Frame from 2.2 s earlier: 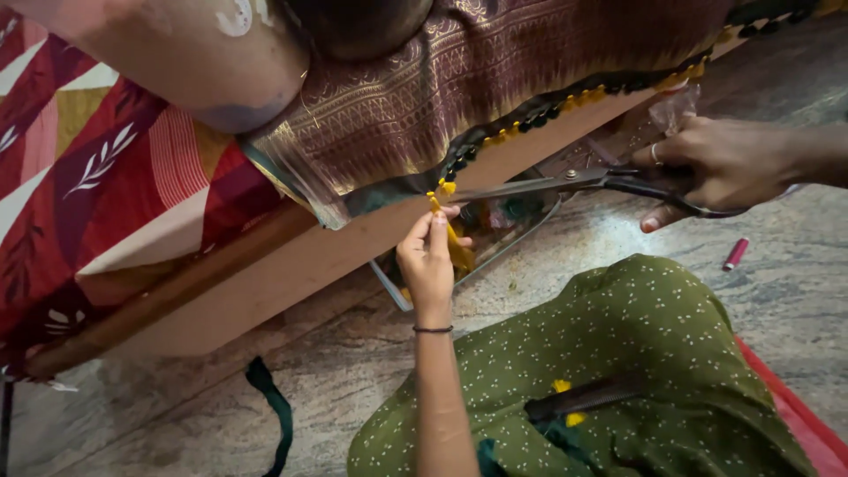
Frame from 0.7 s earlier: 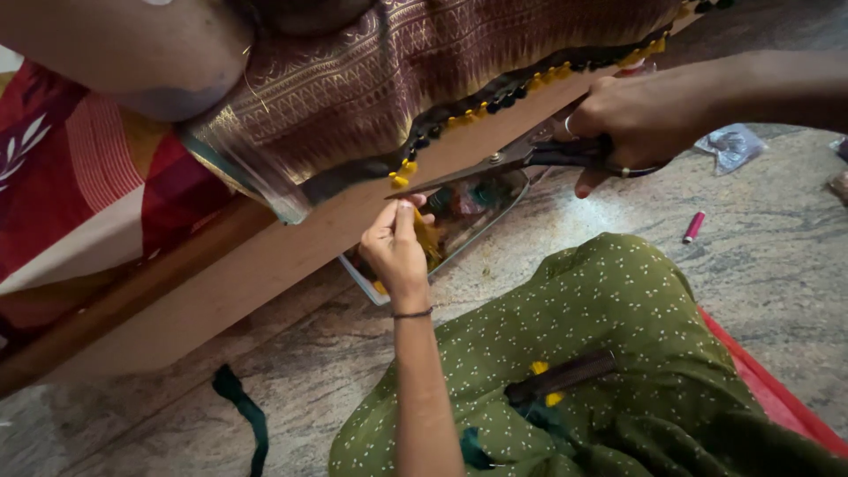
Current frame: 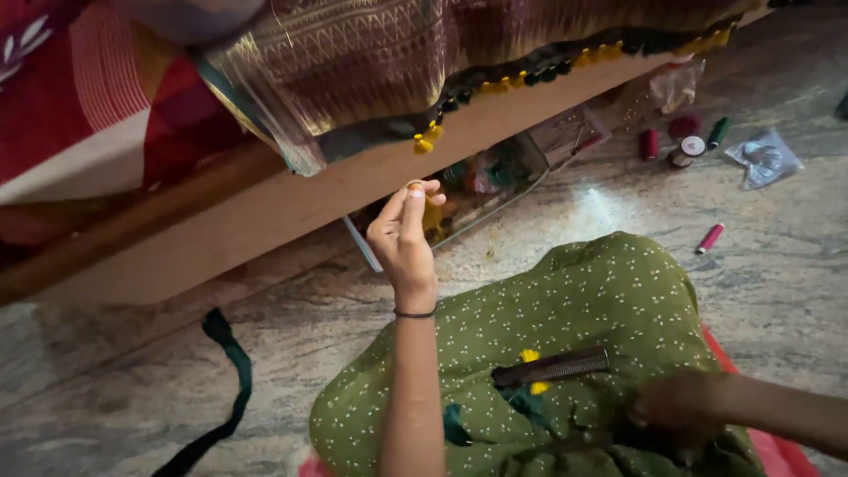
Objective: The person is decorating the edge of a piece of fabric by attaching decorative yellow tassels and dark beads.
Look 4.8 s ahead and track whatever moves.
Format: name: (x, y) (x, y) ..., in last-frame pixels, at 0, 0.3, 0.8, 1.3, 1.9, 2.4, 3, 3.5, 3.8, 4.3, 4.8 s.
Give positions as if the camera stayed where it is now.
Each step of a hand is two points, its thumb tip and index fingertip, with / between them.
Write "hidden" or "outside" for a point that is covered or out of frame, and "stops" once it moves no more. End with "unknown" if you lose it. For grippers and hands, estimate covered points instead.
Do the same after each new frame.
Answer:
large black-handled scissors: (602, 335) (620, 413) stops
yellow thread bundle with needle: (433, 215) (457, 230) (564, 296) (528, 273) stops
left hand: (413, 188)/(427, 180) (424, 202)/(443, 198) (397, 217)/(394, 223) (567, 262)/(569, 257) (653, 334)/(633, 326) (614, 305)/(602, 308) (620, 299)/(613, 295) (551, 260)/(555, 255) (455, 225)/(457, 226) (390, 195)/(377, 179) (438, 244)/(446, 229)
right hand: (663, 441)/(641, 415) (475, 269)/(470, 239) (622, 307)/(626, 302) (587, 168)/(575, 168) (569, 170)/(563, 168) (546, 158)/(540, 159) (538, 164)/(530, 163) (538, 170)/(529, 169) (574, 183)/(562, 183) (612, 190)/(602, 190) (598, 180)/(591, 181)

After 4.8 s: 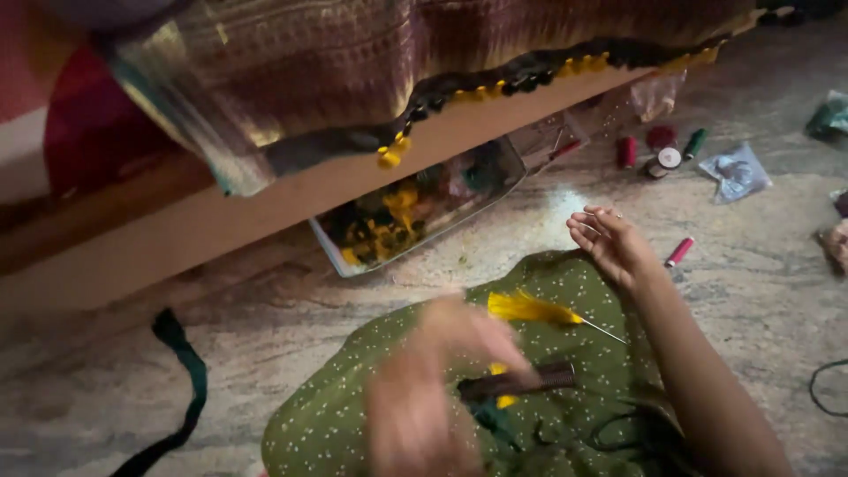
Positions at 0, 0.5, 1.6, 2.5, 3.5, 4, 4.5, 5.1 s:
large black-handled scissors: outside outside outside outside (559, 202) (547, 177) (528, 166) (538, 170)
maroon and gold saree with tassels: (378, 60) (378, 60) (438, 66) (371, 86) (344, 81) stops
left hand: (427, 295)/(437, 275) (394, 294)/(401, 275) (327, 167)/(341, 153) (345, 159)/(357, 167) (362, 172)/(368, 165) (354, 173)/(367, 169) (359, 171)/(372, 168) (363, 169)/(375, 167)
right hand: (600, 212)/(592, 211) (597, 211)/(592, 208) (735, 60)/(703, 52) (606, 474)/(601, 459) (627, 211)/(601, 167) (605, 197)/(607, 165) (591, 185)/(605, 148) (591, 187)/(616, 158)

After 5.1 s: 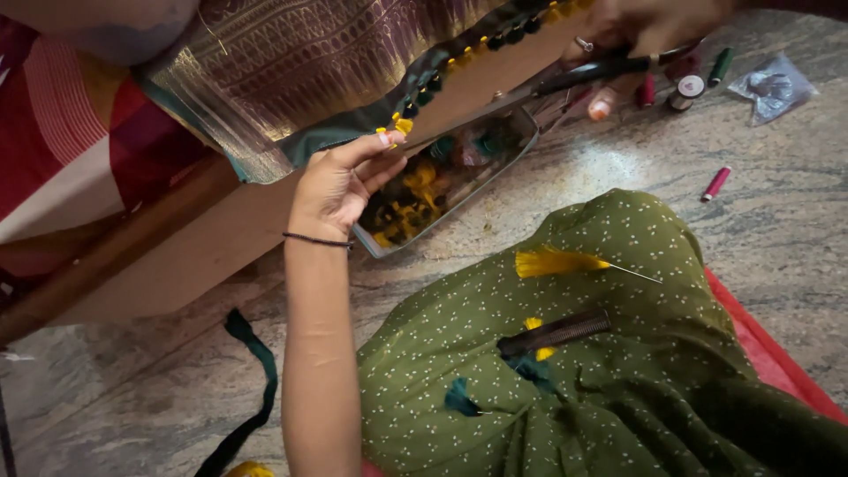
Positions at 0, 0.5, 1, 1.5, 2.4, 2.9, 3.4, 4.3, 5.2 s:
large black-handled scissors: (530, 93) (550, 94) (533, 93) (541, 98) (546, 97) (539, 101) (540, 102) (593, 241) (594, 398)
maroon and gold saree with tassels: (351, 57) (356, 58) (350, 61) (355, 58) (356, 50) (360, 51) (364, 48) (380, 26) (370, 26)
left hand: (378, 138)/(388, 136) (377, 140)/(389, 138) (374, 141)/(386, 137) (375, 140)/(386, 138) (375, 137)/(386, 135) (375, 137)/(388, 134) (377, 138)/(389, 133) (362, 140)/(367, 147) (373, 154)/(386, 151)
right hand: (597, 117)/(619, 84) (631, 122)/(655, 81) (618, 120)/(625, 84) (664, 92)/(608, 53) (667, 89)/(612, 59) (611, 122)/(606, 89) (617, 117)/(617, 82) (628, 272)/(654, 267) (446, 223)/(430, 208)

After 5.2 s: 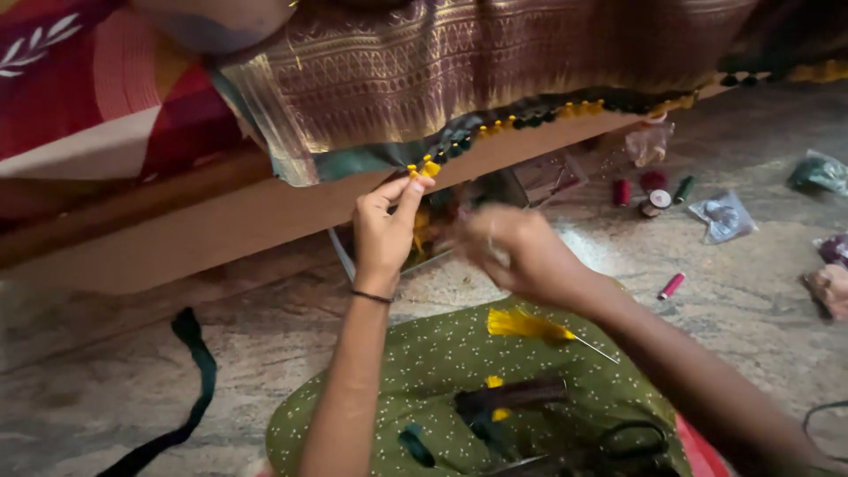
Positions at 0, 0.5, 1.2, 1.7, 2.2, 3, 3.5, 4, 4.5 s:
large black-handled scissors: (570, 458) (570, 458) (570, 458) (570, 458) (570, 458) (576, 455) (589, 449) (565, 234) (538, 204)
maroon and gold saree with tassels: (444, 73) (434, 75) (454, 61) (452, 73) (455, 76) (493, 64) (524, 48) (533, 38) (518, 41)
left hand: (418, 180)/(427, 181) (414, 185)/(421, 181) (438, 166)/(443, 167) (427, 169)/(412, 164) (428, 165)/(406, 165) (437, 151)/(453, 152) (422, 127)/(436, 127) (416, 120)/(431, 120) (413, 127)/(429, 126)
right hand: (474, 256)/(461, 240) (410, 166)/(404, 182) (435, 173)/(429, 180) (445, 173)/(443, 175) (450, 180)/(450, 181) outside/(602, 448) (661, 470)/(656, 441) (564, 318)/(588, 308) (540, 293)/(563, 272)

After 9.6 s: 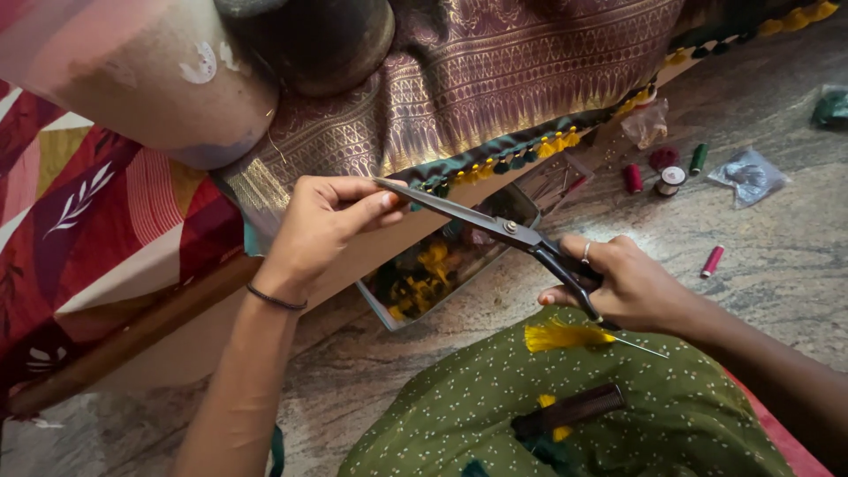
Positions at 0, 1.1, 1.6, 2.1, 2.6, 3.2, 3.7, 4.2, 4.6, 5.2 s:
large black-handled scissors: (514, 232) (521, 228) (534, 220) (523, 233) (523, 231) (523, 234) (533, 232) (518, 229) stops
maroon and gold saree with tassels: (464, 87) (462, 90) (461, 88) (459, 94) (459, 94) (458, 96) (455, 98) stops
right hand: (547, 300)/(571, 284) (553, 298)/(581, 285) (560, 300)/(589, 280) (558, 300)/(580, 282) (557, 295)/(575, 283) (553, 295)/(573, 286) (566, 309)/(592, 283) (558, 297)/(572, 275) (551, 291)/(568, 272) (554, 298)/(570, 275)

